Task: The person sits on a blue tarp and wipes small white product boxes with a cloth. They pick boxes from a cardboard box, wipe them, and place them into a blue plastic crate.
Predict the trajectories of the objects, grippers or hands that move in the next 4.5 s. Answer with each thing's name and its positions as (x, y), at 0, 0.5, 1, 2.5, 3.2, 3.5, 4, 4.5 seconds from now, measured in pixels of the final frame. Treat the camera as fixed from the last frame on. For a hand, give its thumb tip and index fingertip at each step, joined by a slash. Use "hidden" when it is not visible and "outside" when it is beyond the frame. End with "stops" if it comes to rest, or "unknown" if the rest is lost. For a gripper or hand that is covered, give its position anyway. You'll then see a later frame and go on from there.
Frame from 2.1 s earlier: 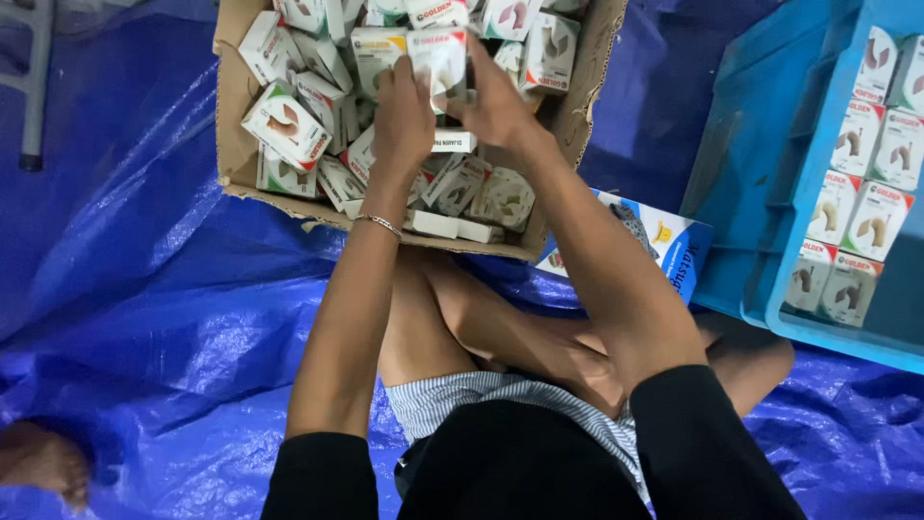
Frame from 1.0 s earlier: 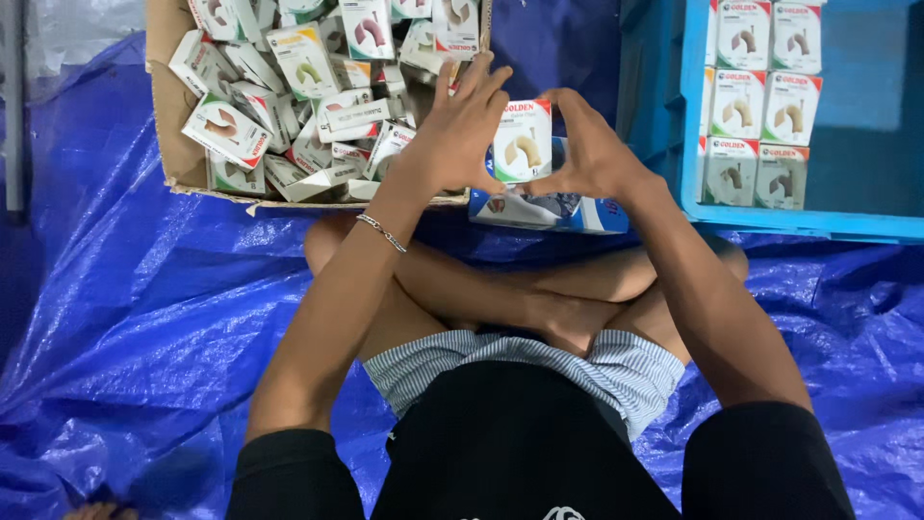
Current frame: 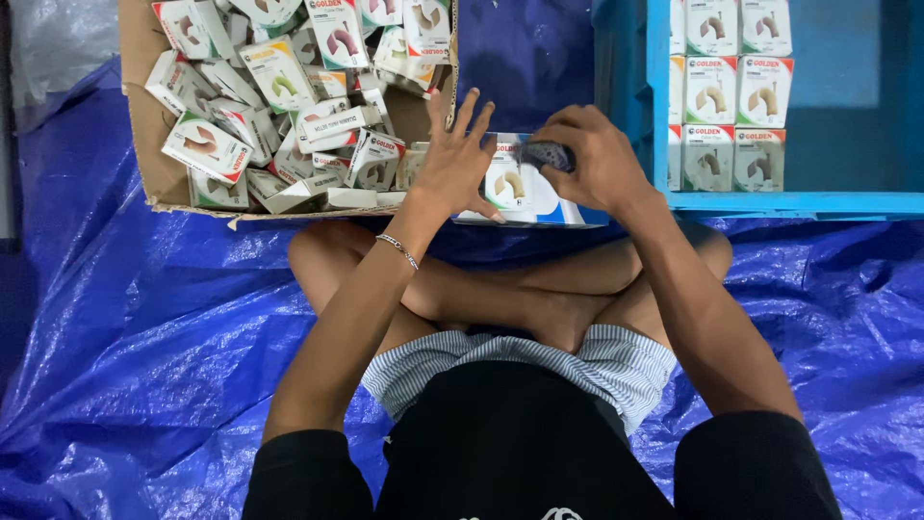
dark patterned cloth: (546, 155) (523, 173) (528, 176) (525, 162) (525, 164) (511, 201) (507, 179) (518, 165)
right hand: (546, 167)/(531, 139) (527, 187)/(504, 150) (527, 191)/(521, 162) (518, 170)/(521, 148) (524, 176)/(525, 149) (500, 214)/(504, 188) (498, 190)/(500, 164) (509, 176)/(513, 153)

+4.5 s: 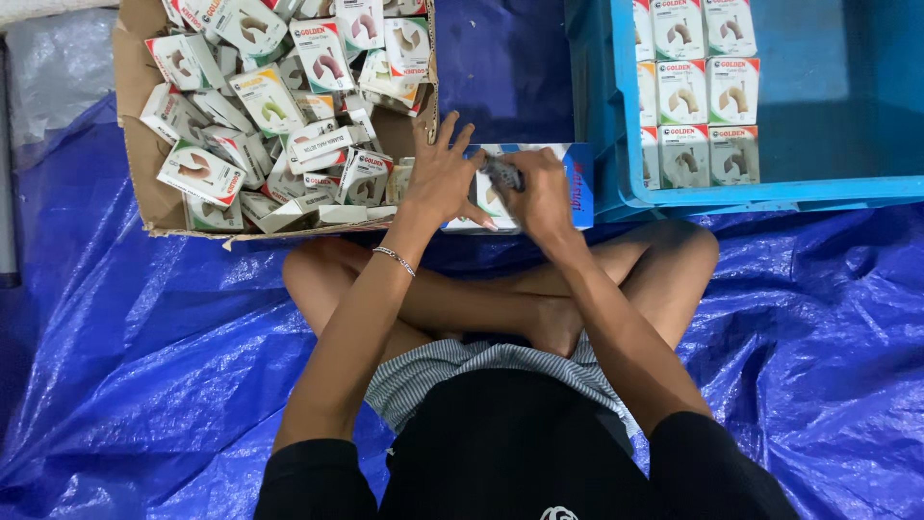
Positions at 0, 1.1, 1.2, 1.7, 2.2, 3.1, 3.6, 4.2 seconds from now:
dark patterned cloth: (504, 173) (521, 172) (505, 172) (536, 173) (542, 216) (536, 220) (539, 156) (546, 194)
left hand: (494, 226)/(482, 157) (493, 229)/(485, 158) (494, 228)/(484, 158) (494, 227)/(486, 159) (493, 227)/(483, 160) (500, 223)/(474, 161) (498, 216)/(475, 153) (510, 214)/(469, 181)
right hand: (494, 184)/(496, 161) (512, 186)/(518, 161) (499, 187)/(501, 158) (531, 177)/(539, 156) (538, 221)/(530, 200) (519, 216)/(533, 195) (522, 155)/(525, 138) (529, 189)/(539, 174)

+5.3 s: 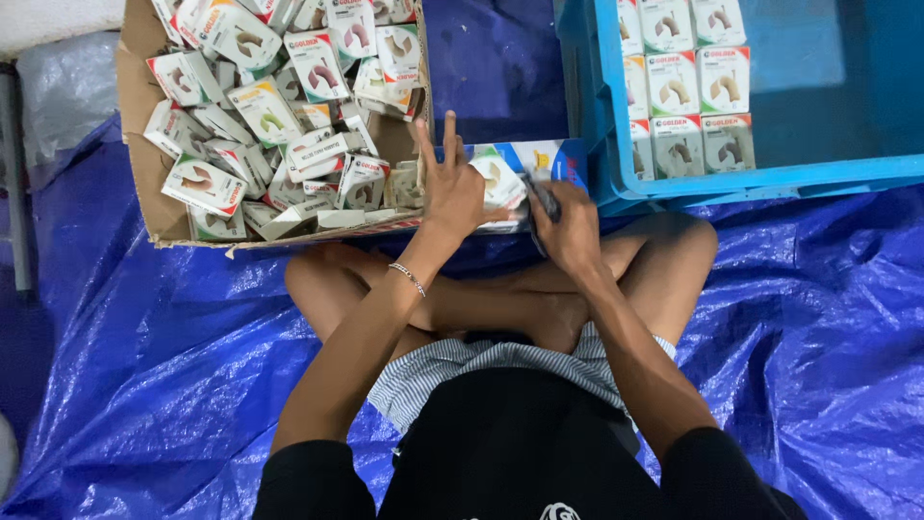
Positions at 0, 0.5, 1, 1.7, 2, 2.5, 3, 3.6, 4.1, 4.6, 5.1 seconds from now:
dark patterned cloth: (543, 201) (538, 174) (540, 197) (535, 206) (520, 175) (514, 207) (509, 224) (505, 221) (521, 211) (534, 151) (516, 177)
left hand: (515, 215)/(463, 187) (501, 215)/(463, 172) (508, 206)/(467, 200) (493, 228)/(475, 165) (493, 234)/(473, 162) (491, 236)/(480, 166) (487, 234)/(478, 167) (485, 239)/(478, 167) (511, 223)/(474, 172) (513, 198)/(467, 204) (486, 233)/(483, 160)
right hand: (530, 197)/(536, 188) (523, 167)/(525, 158) (526, 188)/(531, 180) (518, 213)/(519, 189) (508, 183)/(510, 152) (514, 227)/(513, 196) (494, 237)/(502, 213) (497, 231)/(494, 207) (510, 232)/(511, 194) (517, 161)/(535, 134) (507, 181)/(508, 158)

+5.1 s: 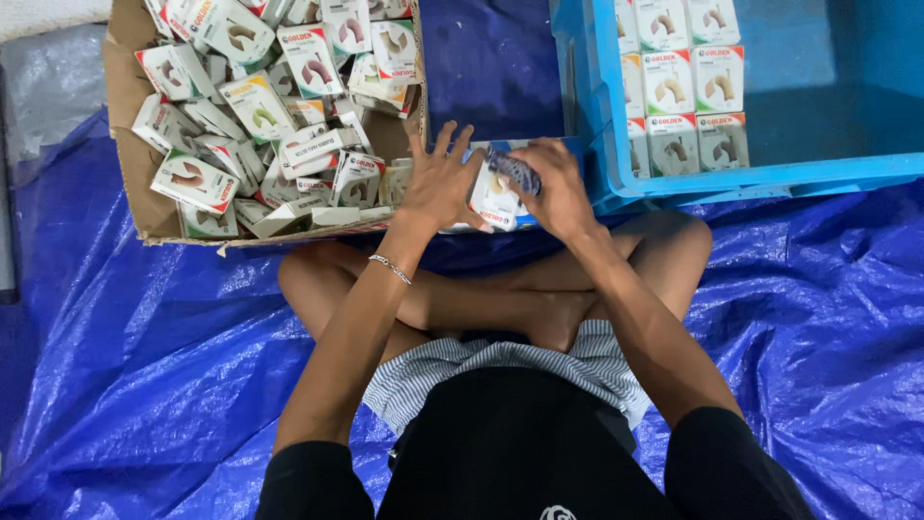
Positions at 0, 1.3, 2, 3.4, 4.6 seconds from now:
white Golden product box with beige picture: (497, 194) (500, 196) (499, 194) (487, 192) (570, 76)
dark patterned cloth: (515, 172) (512, 184) (521, 210) (531, 169) (511, 194)
left hand: (485, 229)/(482, 156) (488, 231)/(485, 162) (497, 232)/(486, 165) (470, 227)/(471, 154) (557, 130)/(560, 19)
right hand: (507, 176)/(508, 153) (504, 188)/(500, 166) (507, 232)/(510, 185) (528, 171)/(533, 146) (593, 126)/(593, 14)

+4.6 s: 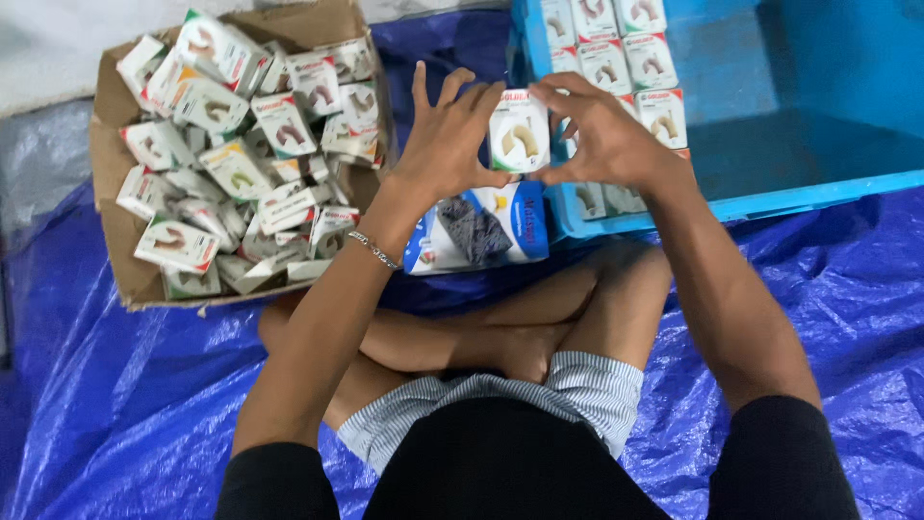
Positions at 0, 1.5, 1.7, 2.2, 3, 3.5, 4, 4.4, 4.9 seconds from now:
white Golden product box with beige picture: (518, 131) (579, 22) (581, 19) (595, 16) stops
white product box with green corner: hidden hidden hidden hidden (217, 49) (242, 49) (301, 121) (327, 219) (342, 230)
left hand: (508, 183)/(499, 88) (542, 31)/(543, 51) (538, 34)/(541, 45) (436, 96)/(428, 108) (228, 84)/(223, 88) (237, 68)/(197, 43) (266, 86)/(267, 100) (333, 151)/(323, 158) (309, 120)/(315, 130)
right hand: (538, 181)/(525, 86) (562, 42)/(559, 22) (564, 36)/(561, 21) (458, 96)/(443, 92) (234, 81)/(266, 94) (222, 63)/(264, 31) (262, 134)/(307, 97) (318, 207)/(346, 184) (323, 128)/(341, 88)

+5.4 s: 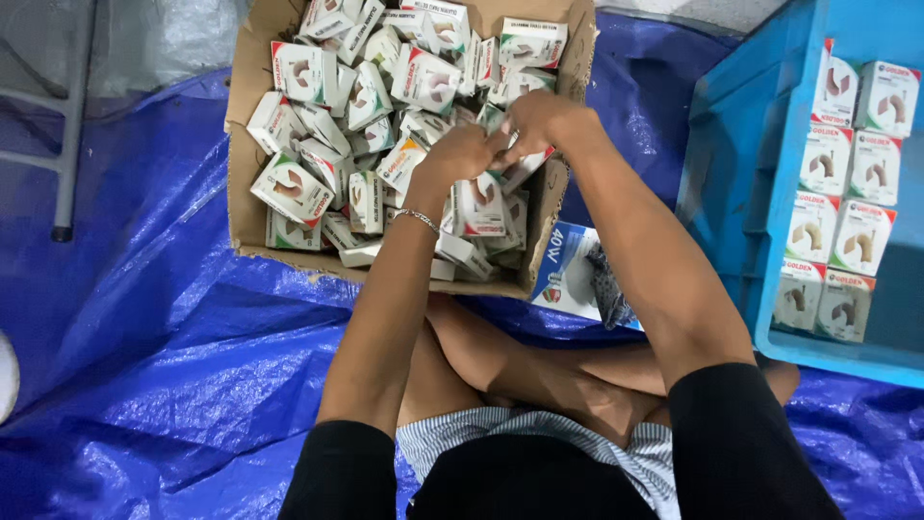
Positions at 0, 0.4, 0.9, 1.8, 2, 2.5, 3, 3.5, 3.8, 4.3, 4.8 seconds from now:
dark patterned cloth: (609, 292) (609, 292) (609, 292) (625, 283) (630, 285) (604, 253) (603, 239) (602, 253) (590, 294) (585, 289) (641, 249)
white Golden product box with brown picture: (520, 150) (517, 148) (560, 193) (575, 269) (587, 267) (588, 274) stops
left hand: (510, 132)/(484, 165) (516, 164)/(492, 177) (566, 185)/(546, 166) (541, 297)/(569, 226) (556, 303)/(577, 228) (560, 294)/(579, 231) (563, 300)/(580, 235) (565, 299)/(579, 235) (561, 298)/(578, 233) (559, 295)/(578, 232) (568, 302)/(580, 235)
right hand: (494, 172)/(506, 135) (525, 196)/(510, 108) (541, 248)/(555, 107) (613, 296)/(614, 250) (628, 319)/(637, 250) (590, 272)/(594, 254) (596, 265)/(596, 244) (603, 274)/(608, 254) (578, 313)/(589, 295) (571, 304)/(586, 298) (643, 256)/(643, 260)

